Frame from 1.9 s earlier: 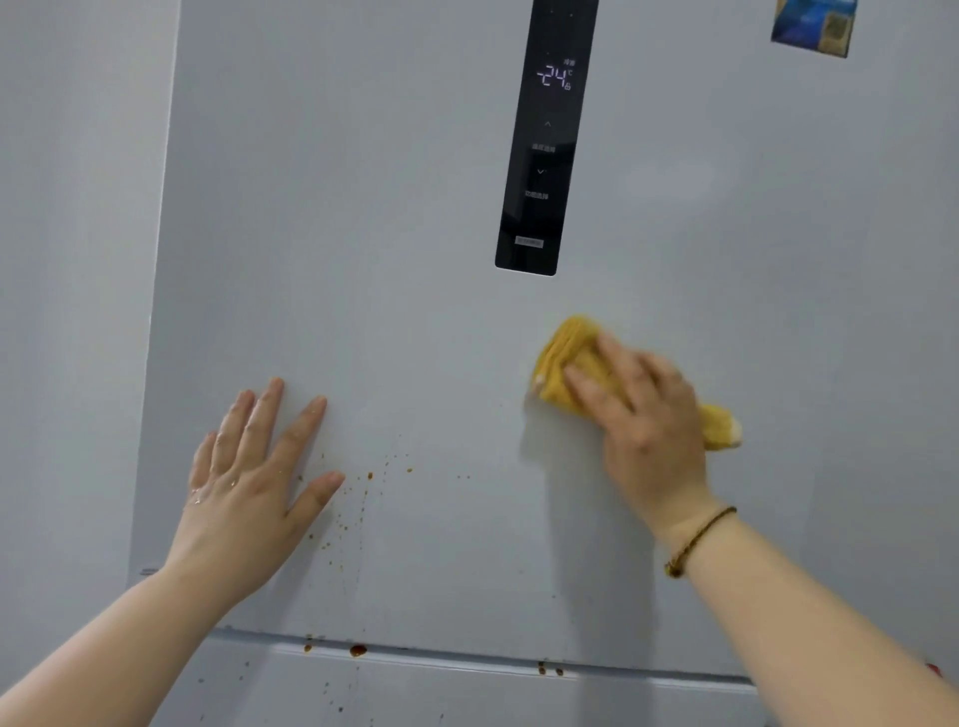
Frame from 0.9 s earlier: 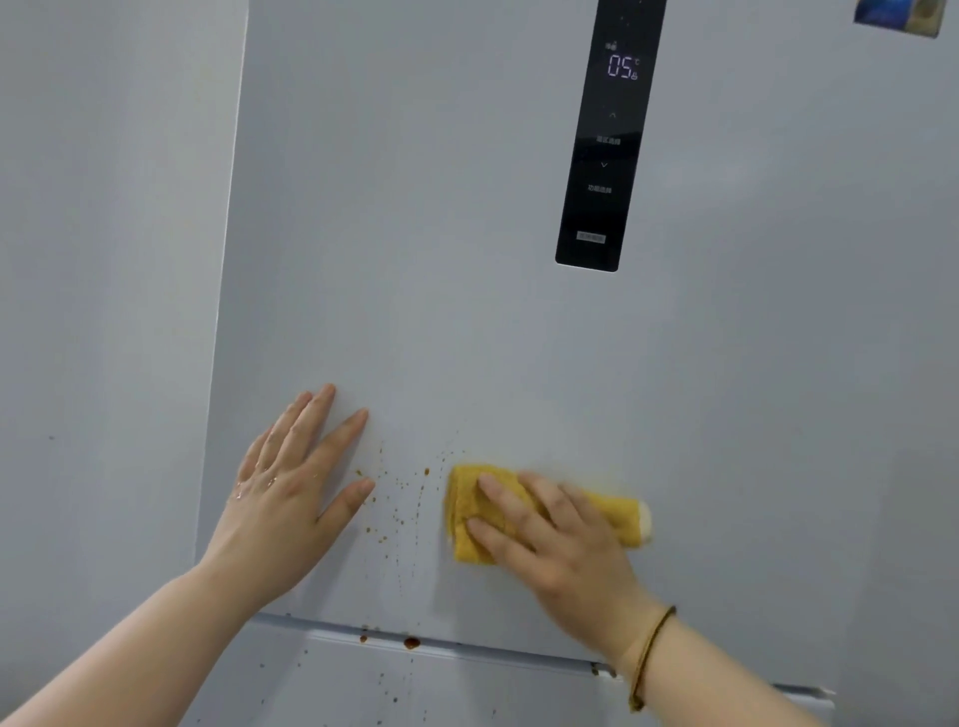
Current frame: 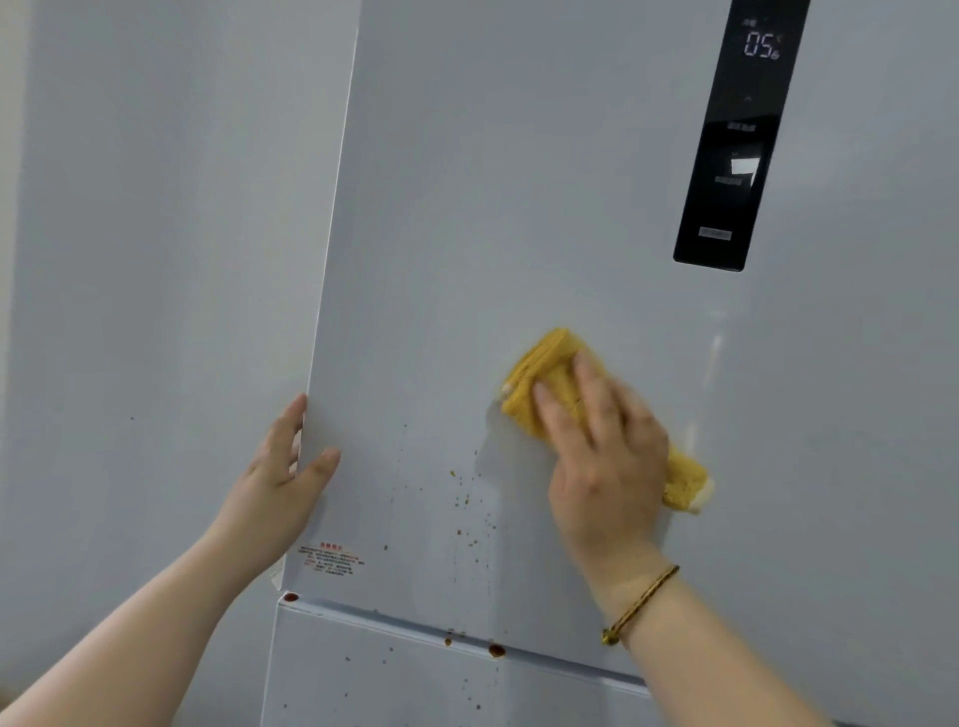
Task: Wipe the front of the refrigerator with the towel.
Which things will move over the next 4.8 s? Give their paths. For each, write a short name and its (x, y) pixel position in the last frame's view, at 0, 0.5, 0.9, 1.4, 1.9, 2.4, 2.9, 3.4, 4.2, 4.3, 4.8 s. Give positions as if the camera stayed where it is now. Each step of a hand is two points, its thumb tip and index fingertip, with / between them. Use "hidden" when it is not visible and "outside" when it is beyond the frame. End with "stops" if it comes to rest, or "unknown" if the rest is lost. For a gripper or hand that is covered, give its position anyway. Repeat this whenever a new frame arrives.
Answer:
yellow towel: (584, 408) (572, 354) (494, 380) (406, 392) (366, 514) (351, 585) (381, 601) (475, 625) (555, 632) (561, 632) (653, 567)
left hand: (334, 441)/(313, 380) (310, 432)/(323, 387) (296, 427)/(317, 392) (289, 437)/(316, 410) (274, 440)/(314, 413) (271, 453)/(314, 414) (289, 450)/(320, 412) (312, 452)/(311, 403) (404, 556)/(394, 469) (405, 557)/(402, 470) (482, 573)/(464, 487)
right hand: (584, 409)/(547, 375) (575, 355)/(541, 311) (487, 380)/(452, 359) (389, 397)/(361, 380) (344, 499)/(323, 507) (322, 595)/(305, 586) (355, 616)/(330, 604) (453, 646)/(417, 632) (533, 638)/(501, 628) (538, 638)/(504, 627) (632, 558)/(587, 551)

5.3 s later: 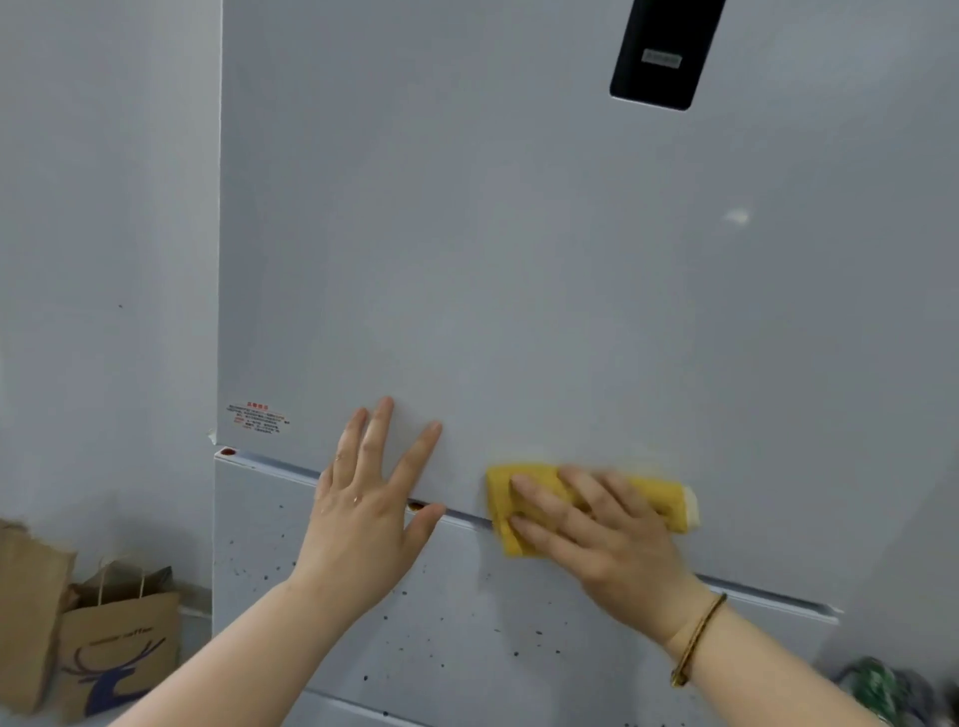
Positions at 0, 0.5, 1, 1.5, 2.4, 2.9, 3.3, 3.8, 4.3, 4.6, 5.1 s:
yellow towel: (577, 507) (645, 552) (702, 571) (739, 561) (337, 370) (351, 401) (611, 424) outside outside outside outside
left hand: (434, 497)/(424, 423) (522, 497)/(502, 435) (524, 504)/(516, 430) (523, 501)/(505, 433) (192, 390)/(227, 371) (232, 388)/(216, 356) (453, 410)/(422, 338) outside outside outside outside
right hand: (554, 501)/(521, 493) (617, 552)/(583, 537) (669, 573)/(636, 554) (735, 565)/(694, 524) (310, 378)/(286, 352) (325, 395)/(303, 392) (607, 418)/(555, 399) outside outside outside outside

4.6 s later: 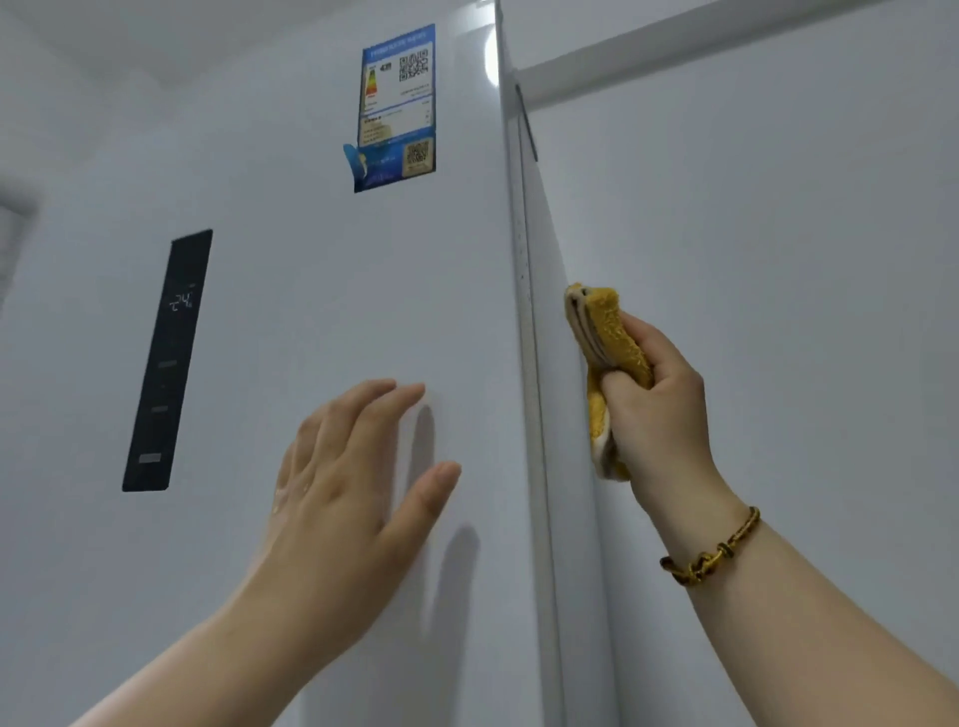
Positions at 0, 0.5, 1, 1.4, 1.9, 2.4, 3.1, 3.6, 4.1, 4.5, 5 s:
yellow towel: (610, 367) (530, 103) (520, 121) (526, 241) (532, 264) (532, 315) (530, 308) (532, 330) (540, 395) (559, 513) (573, 652)
left hand: (467, 481)/(442, 366) (610, 454)/(496, 338) (577, 408)/(500, 341) (544, 432)/(492, 348) (525, 400)/(486, 345) (515, 493)/(500, 407) (546, 657)/(515, 530) (534, 643)/(517, 539) (548, 669)/(525, 547) unknown
right hand: (607, 374)/(590, 303) (554, 120)/(516, 44) (543, 143)/(518, 65) (541, 272)/(508, 189) (548, 281)/(525, 201) (554, 349)/(514, 270) (556, 333)/(516, 257) (559, 362)/(512, 285) (577, 422)/(521, 349) (594, 529)/(542, 448) (582, 664)/(560, 578)

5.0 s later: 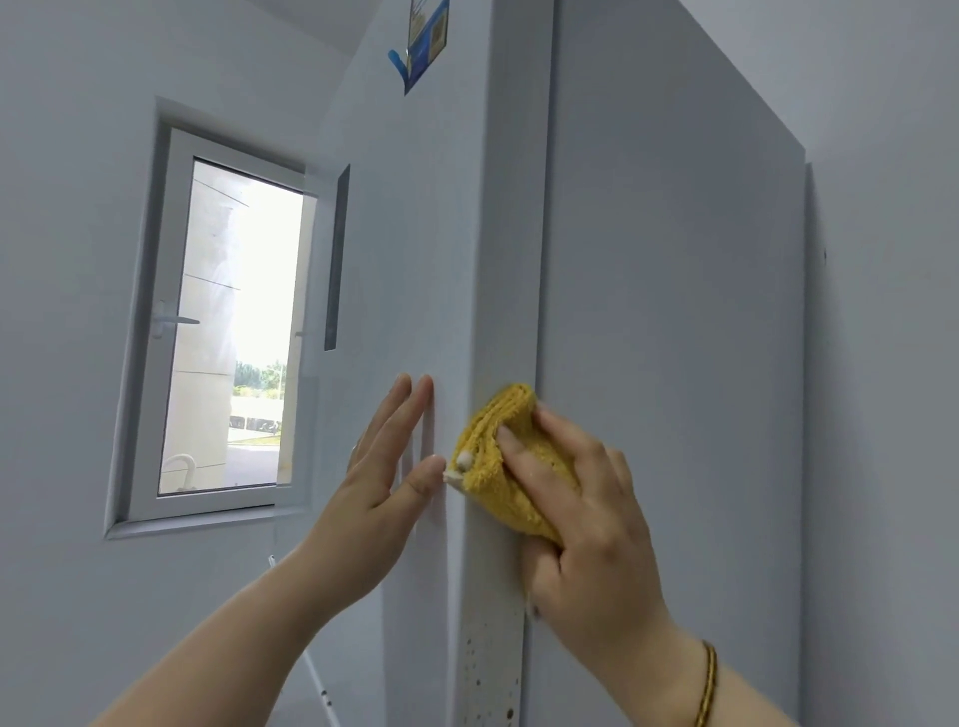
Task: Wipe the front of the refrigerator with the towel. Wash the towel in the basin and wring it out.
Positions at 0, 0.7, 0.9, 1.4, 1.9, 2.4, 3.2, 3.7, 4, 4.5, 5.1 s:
yellow towel: (512, 477) (526, 424) (516, 458) (514, 516) (500, 607) (508, 685) outside outside outside outside outside
left hand: (452, 471)/(438, 370) (451, 463)/(435, 384) (447, 475)/(433, 397) (440, 704)/(407, 558) (438, 697)/(405, 558) (438, 698)/(402, 564) (402, 693)/(391, 591) (345, 713)/(398, 604) (361, 692)/(399, 599) (333, 712)/(370, 605) outside
right hand: (534, 494)/(502, 413) (553, 443)/(512, 367) (537, 491)/(511, 406) (531, 527)/(510, 459) (505, 601)/(494, 547) (518, 704)/(505, 616) outside outside outside/(425, 683) outside outside

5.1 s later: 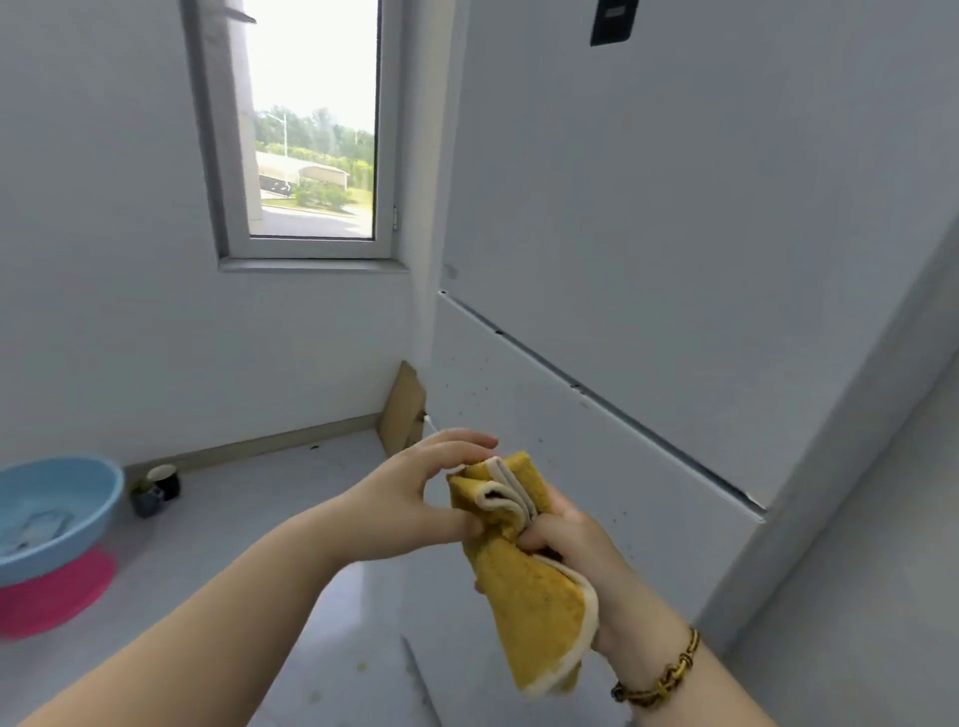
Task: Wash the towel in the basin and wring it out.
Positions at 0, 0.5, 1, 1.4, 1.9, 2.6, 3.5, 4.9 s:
yellow towel: (521, 570) (235, 459) (96, 410) outside (6, 491) (22, 549) (26, 528) outside
left hand: (495, 520)/(518, 468) (214, 409)/(215, 422) (65, 395)/(71, 394) outside outside (1, 542)/outside (20, 513)/(21, 517) outside
right hand: (508, 551)/(467, 476) (237, 456)/(239, 471) (105, 394)/(116, 403) outside (19, 477)/(25, 478) (44, 529)/(54, 532) (46, 508)/(48, 516) (51, 502)/(53, 506)

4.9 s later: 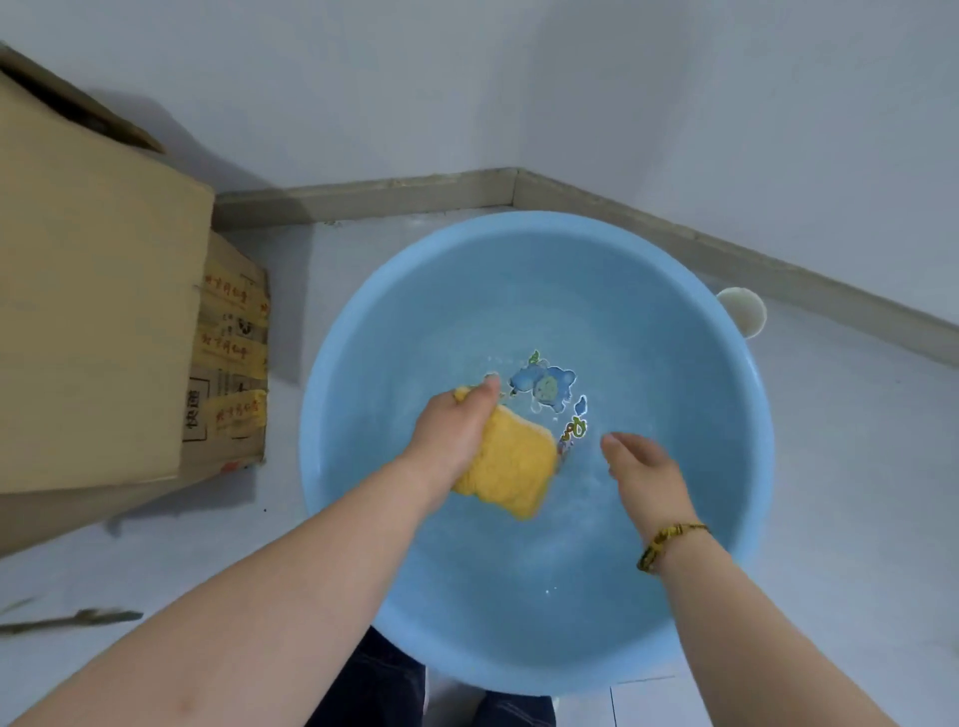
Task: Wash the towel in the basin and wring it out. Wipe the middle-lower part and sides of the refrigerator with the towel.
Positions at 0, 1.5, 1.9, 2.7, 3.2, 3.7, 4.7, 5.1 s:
yellow towel: (506, 457) (618, 420) (588, 444) (551, 437) hidden hidden hidden hidden
left hand: (493, 371)/(496, 406) (600, 476)/(608, 354) (589, 348)/(599, 359) (557, 236)/(557, 302) unknown
right hand: (591, 434)/(588, 436) (613, 450)/(626, 435) (635, 450)/(630, 413) (490, 448)/(535, 458) unknown

